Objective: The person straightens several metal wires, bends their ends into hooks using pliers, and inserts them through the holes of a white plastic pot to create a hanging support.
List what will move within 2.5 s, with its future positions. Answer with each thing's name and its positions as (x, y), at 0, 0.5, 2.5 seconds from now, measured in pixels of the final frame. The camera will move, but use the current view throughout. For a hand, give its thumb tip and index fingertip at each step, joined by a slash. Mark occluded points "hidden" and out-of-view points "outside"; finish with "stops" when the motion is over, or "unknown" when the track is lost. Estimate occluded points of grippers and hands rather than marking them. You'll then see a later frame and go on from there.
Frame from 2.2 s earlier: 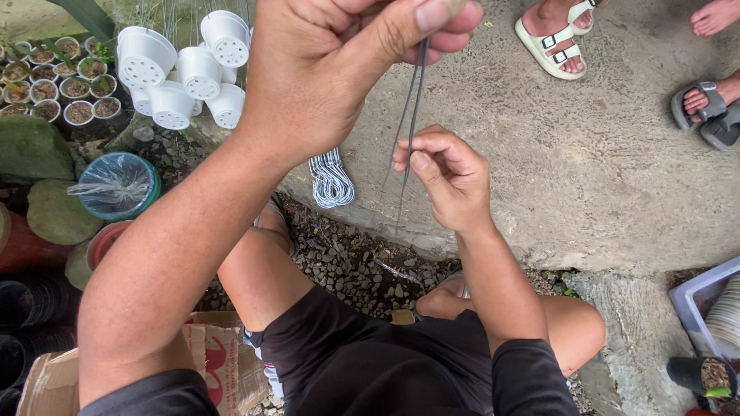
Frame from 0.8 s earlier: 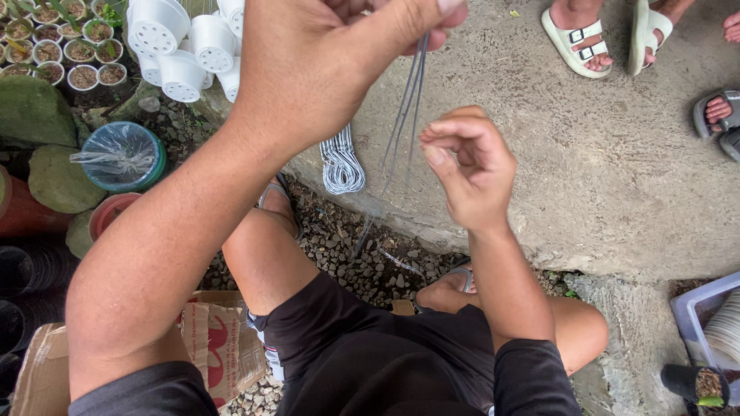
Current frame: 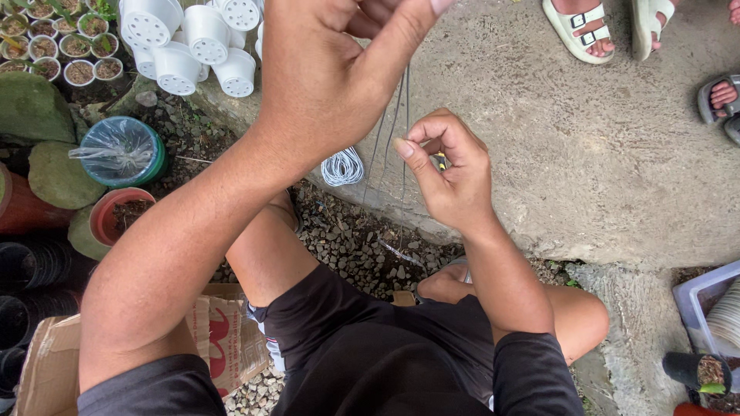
three-strand metal wire hanger: (397, 104) (388, 74) (412, 44)
left hand: (426, 0)/(431, 10) outside outside
right hand: (399, 143)/(412, 141) (402, 143)/(412, 141) (411, 93)/(410, 71)

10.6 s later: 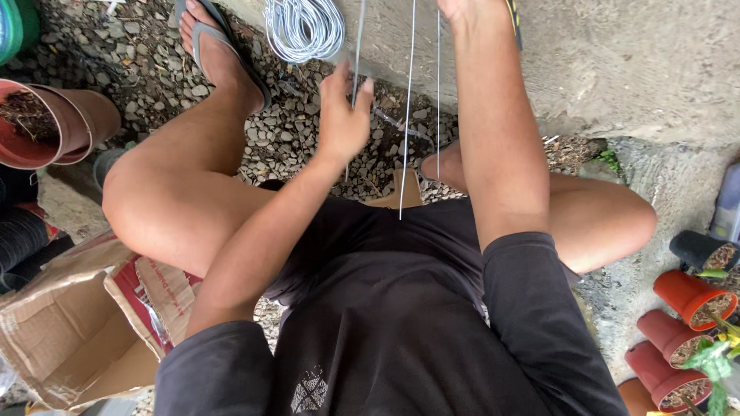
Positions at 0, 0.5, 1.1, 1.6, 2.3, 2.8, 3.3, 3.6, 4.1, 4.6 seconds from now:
three-strand metal wire hanger: (412, 58) (443, 33) (480, 42) outside outside outside (452, 108) (448, 122) (425, 163) (438, 109)
left hand: (378, 62)/(349, 34) (454, 56)/(463, 47) outside outside outside outside (400, 151)/(387, 145) (390, 156)/(392, 138) (363, 144)/(370, 138) (444, 192)/(449, 181)

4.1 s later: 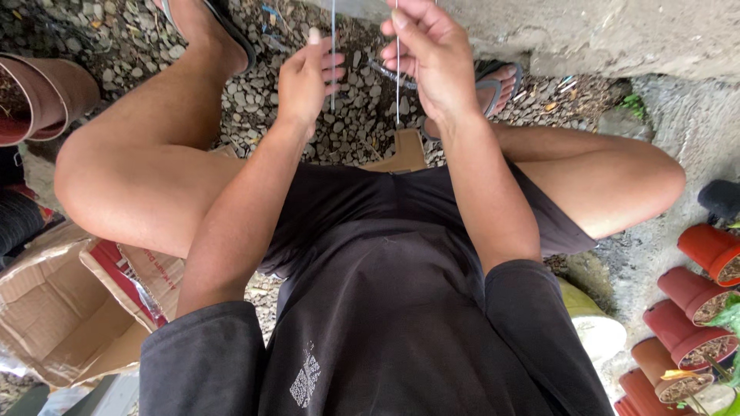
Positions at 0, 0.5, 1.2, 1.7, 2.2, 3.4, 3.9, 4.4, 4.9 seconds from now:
three-strand metal wire hanger: (398, 40) outside outside outside outside outside (387, 31) (393, 34) (392, 35)
yellow and black pliers: outside outside outside outside outside hidden (485, 148) (485, 163) (476, 164)
left hand: (323, 17)/(336, 20) (412, 46)/(421, 43) (418, 43)/(422, 44) (403, 58)/(398, 73) (401, 62)/(397, 73) (391, 56)/(400, 61) (383, 84)/(397, 91) (391, 81)/(400, 93) (392, 86)/(401, 94)
right hand: (395, 9)/outside outside (384, 69)/(365, 69) (383, 91)/(377, 91) (383, 97)/(378, 95) unknown

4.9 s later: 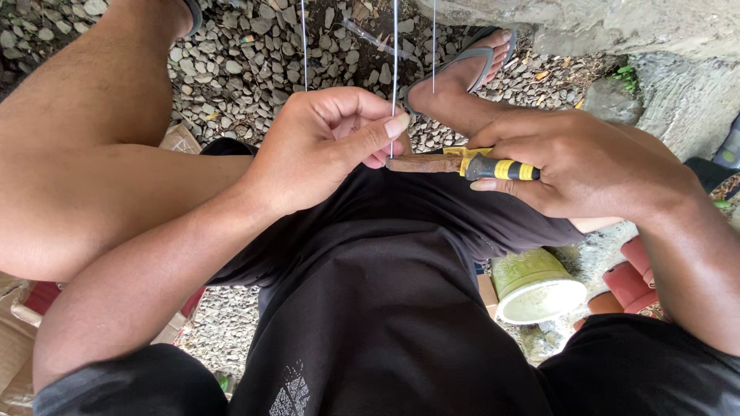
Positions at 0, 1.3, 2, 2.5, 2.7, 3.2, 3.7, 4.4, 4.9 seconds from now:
three-strand metal wire hanger: (395, 58) (393, 51) (390, 46) (385, 47) (388, 41) (395, 47) (397, 58) (385, 56) (381, 41)
yellow and black pliers: (469, 164) (474, 165) (466, 165) (456, 170) (457, 169) (466, 177) (466, 179) (457, 134) (435, 138)
left hand: (395, 123)/(403, 125) (393, 124)/(400, 127) (392, 127)/(400, 130) (386, 127)/(388, 134) (388, 126)/(389, 133) (395, 133)/(396, 143) (392, 139)/(397, 140) (383, 127)/(389, 127) (379, 119)/(383, 117)
right hand: (477, 197)/(489, 173) (481, 194)/(485, 166) (471, 196)/(481, 147) (474, 185)/(459, 145) (478, 177)/(460, 140) (476, 163)/(477, 137) (475, 158)/(482, 136) (468, 168)/(467, 142) (461, 178)/(466, 203)

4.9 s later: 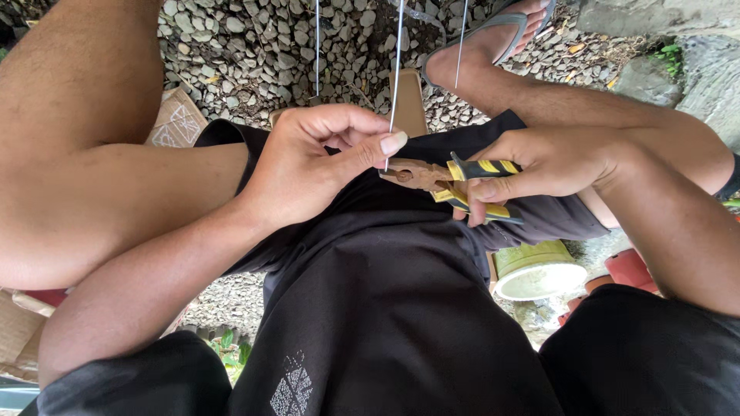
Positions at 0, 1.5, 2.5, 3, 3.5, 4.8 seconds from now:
three-strand metal wire hanger: (398, 60) (399, 56) (399, 59) (396, 3) outside outside
yellow and black pliers: (449, 183) (459, 173) (450, 176) (564, 8) outside outside
left hand: (391, 144)/(395, 139) (390, 144)/(396, 141) (388, 148)/(390, 148) (398, 137)/(405, 131) (410, 142)/(413, 123) (358, 47)/(349, 12)
right hand: (470, 199)/(473, 219) (471, 191)/(494, 205) (456, 201)/(465, 179) (530, 35)/(550, 23) unknown

